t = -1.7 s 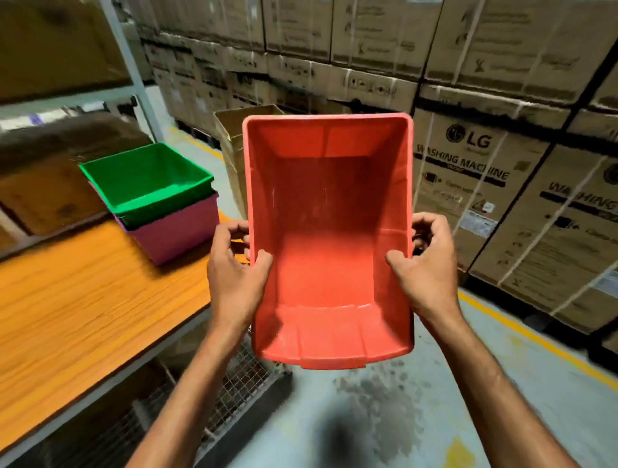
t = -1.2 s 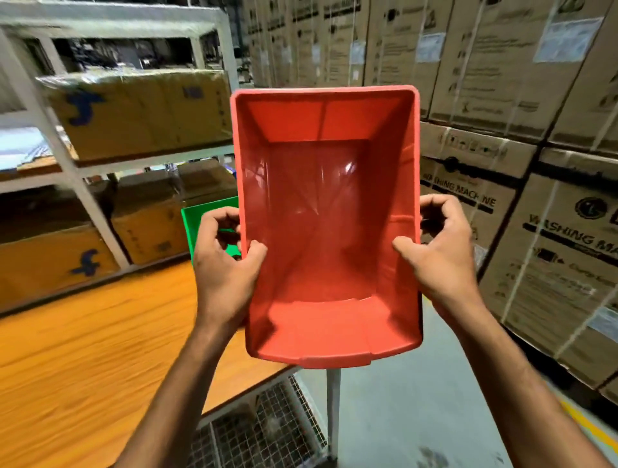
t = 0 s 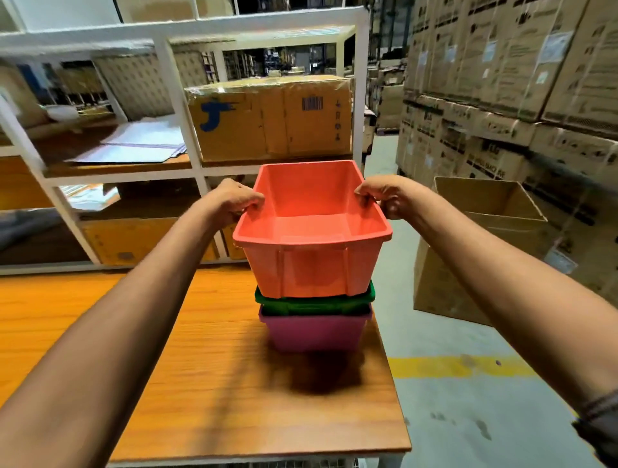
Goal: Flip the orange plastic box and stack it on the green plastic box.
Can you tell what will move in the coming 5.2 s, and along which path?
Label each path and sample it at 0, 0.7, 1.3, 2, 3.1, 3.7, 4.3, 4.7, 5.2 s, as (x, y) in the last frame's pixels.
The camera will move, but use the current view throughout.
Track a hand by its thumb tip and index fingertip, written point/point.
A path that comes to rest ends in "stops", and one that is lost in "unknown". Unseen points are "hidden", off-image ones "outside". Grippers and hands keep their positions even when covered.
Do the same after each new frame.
orange plastic box: (312, 230) (308, 229) (308, 191) (316, 196) (293, 127) (292, 141) (307, 212) (307, 230) (312, 249)
left hand: (259, 209)/(265, 207) (263, 203)/(265, 201) (281, 142)/(284, 130) (290, 136)/(289, 117) (249, 162)/(220, 155) (235, 122)/(224, 111) (257, 190)/(261, 187) (265, 210)/(267, 208) (271, 233)/(271, 235)
right hand: (363, 201)/(359, 201) (363, 206)/(356, 202) (341, 138)/(331, 95) (395, 108)/(397, 95) (400, 159)/(408, 144) (354, 150)/(360, 134) (355, 176)/(351, 172) (355, 209)/(354, 201) (356, 235)/(355, 229)

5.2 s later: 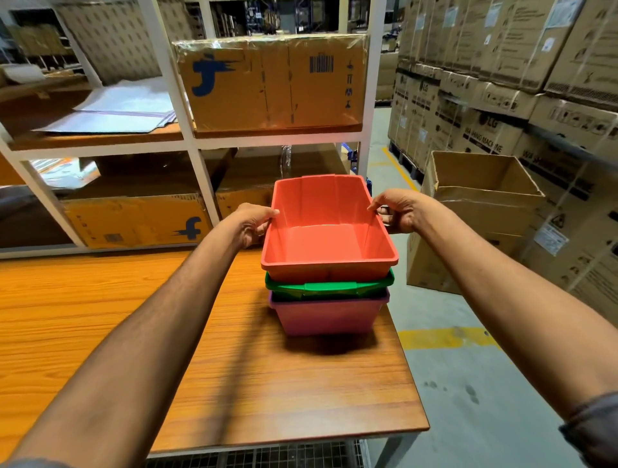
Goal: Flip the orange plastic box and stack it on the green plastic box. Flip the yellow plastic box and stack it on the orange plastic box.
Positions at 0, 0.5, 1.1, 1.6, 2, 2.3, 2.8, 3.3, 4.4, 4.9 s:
left hand: (279, 213)/(278, 215) (272, 208)/(267, 200) (266, 312)/(254, 291) outside outside outside outside outside outside outside
right hand: (371, 214)/(371, 207) (375, 204)/(375, 191) (327, 298)/(320, 276) outside outside outside outside outside outside outside

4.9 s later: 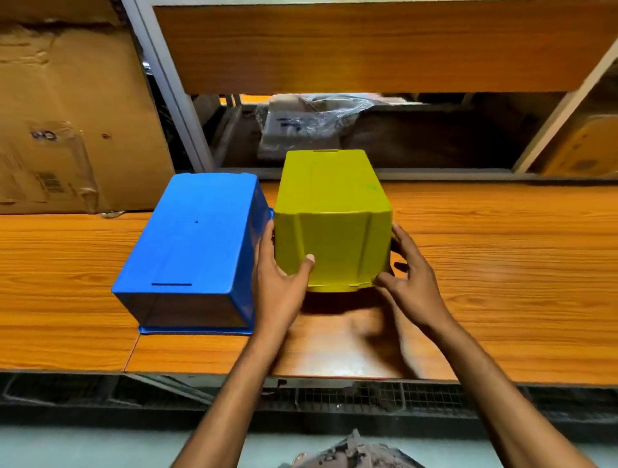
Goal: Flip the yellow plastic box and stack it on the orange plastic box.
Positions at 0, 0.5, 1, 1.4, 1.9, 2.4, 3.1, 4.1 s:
yellow plastic box: (332, 220) (392, 195) (427, 178) (398, 198) (385, 197) (406, 225) (482, 265) outside
left hand: (312, 251)/(273, 214) (358, 139)/(319, 100) (377, 207)/(384, 180) (344, 199)/(336, 187) (333, 207)/(328, 203) (353, 183)/(358, 188) (415, 259)/(415, 231) outside
right hand: (375, 273)/(393, 216) (509, 151)/(504, 119) (497, 192)/(502, 173) (494, 198)/(511, 156) (474, 206)/(470, 173) (497, 196)/(487, 193) (585, 336)/(606, 290) outside

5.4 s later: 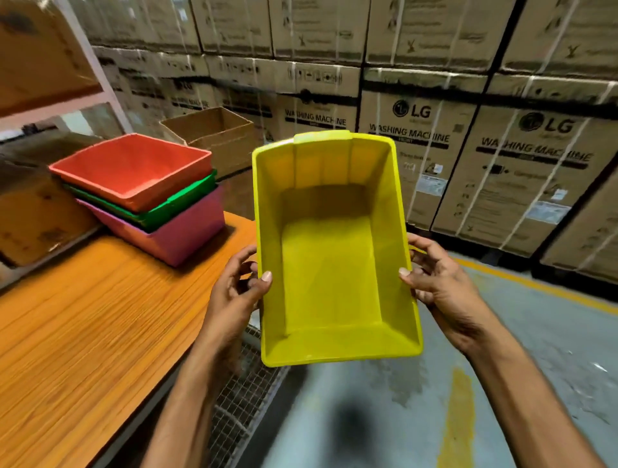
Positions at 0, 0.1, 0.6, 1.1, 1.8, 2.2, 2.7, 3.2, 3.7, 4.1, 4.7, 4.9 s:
yellow plastic box: (334, 249) (333, 214) (270, 132) (151, 54) (113, 103) (118, 109) (138, 154) (141, 155) (125, 118) (128, 68) (124, 78) (103, 50)
left hand: (273, 270)/(265, 240) (278, 246)/(266, 218) (217, 155)/(198, 131) (102, 86)/(74, 62) (61, 125)/(39, 116) (70, 132)/(52, 118) (92, 163)/(88, 162) (95, 167)/(96, 163) (61, 114)/(63, 109) (66, 39)/(52, 18) (56, 41)/(42, 15) (25, 5)/outside
right hand: (399, 265)/(399, 232) (397, 231)/(395, 199) (326, 134)/(317, 108) (218, 79)/(206, 53) (167, 101)/(150, 88) (163, 104)/(147, 93) (167, 136)/(162, 134) (170, 136)/(168, 135) (157, 98)/(150, 94) (129, 29)/outside outside outside

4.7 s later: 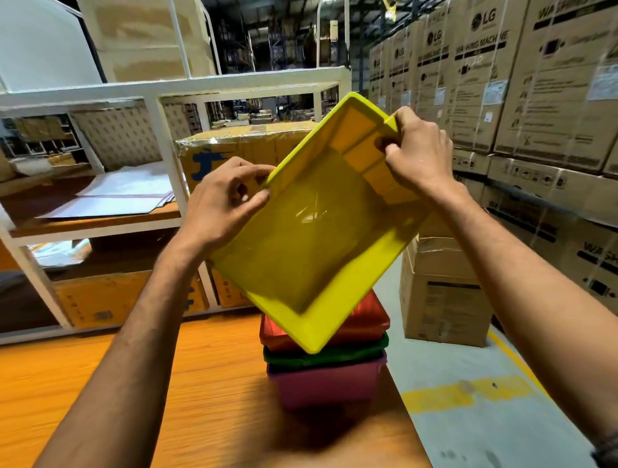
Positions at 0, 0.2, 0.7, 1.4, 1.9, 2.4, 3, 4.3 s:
yellow plastic box: (323, 222) (315, 196) (281, 160) (297, 207) (298, 237) (309, 238) (316, 269) (318, 279)
left hand: (269, 190)/(273, 167) (253, 164)/(249, 143) (265, 209)/(228, 213) (236, 219)/(224, 203) (229, 227)/(240, 223) (248, 226)/(257, 216) (260, 253)/(262, 251) (267, 274)/(268, 273)
right hand: (394, 142)/(398, 126) (388, 139)/(401, 130) (362, 193)/(375, 198) (375, 187)/(377, 172) (362, 211)/(348, 194) (366, 211)/(349, 196) (362, 242)/(362, 234) (364, 265)/(362, 265)

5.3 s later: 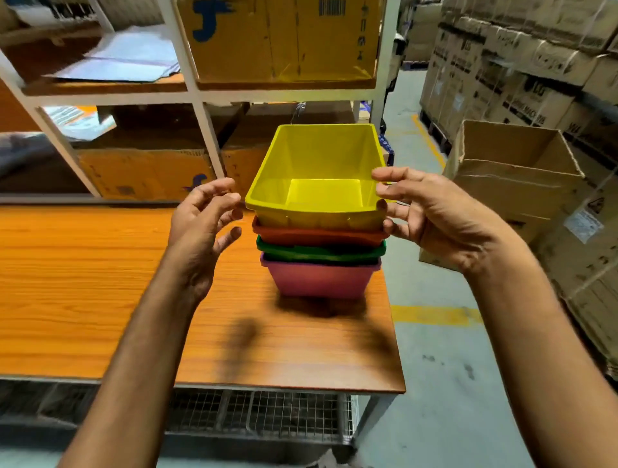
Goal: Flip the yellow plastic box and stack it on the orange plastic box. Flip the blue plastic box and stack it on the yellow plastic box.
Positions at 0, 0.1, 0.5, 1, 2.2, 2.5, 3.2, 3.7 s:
left hand: (237, 203)/(236, 189) (236, 240)/(232, 226) (181, 399)/(169, 378) outside outside outside outside outside
right hand: (373, 196)/(367, 180) (353, 233)/(347, 218) (254, 383)/(248, 359) outside outside outside outside outside

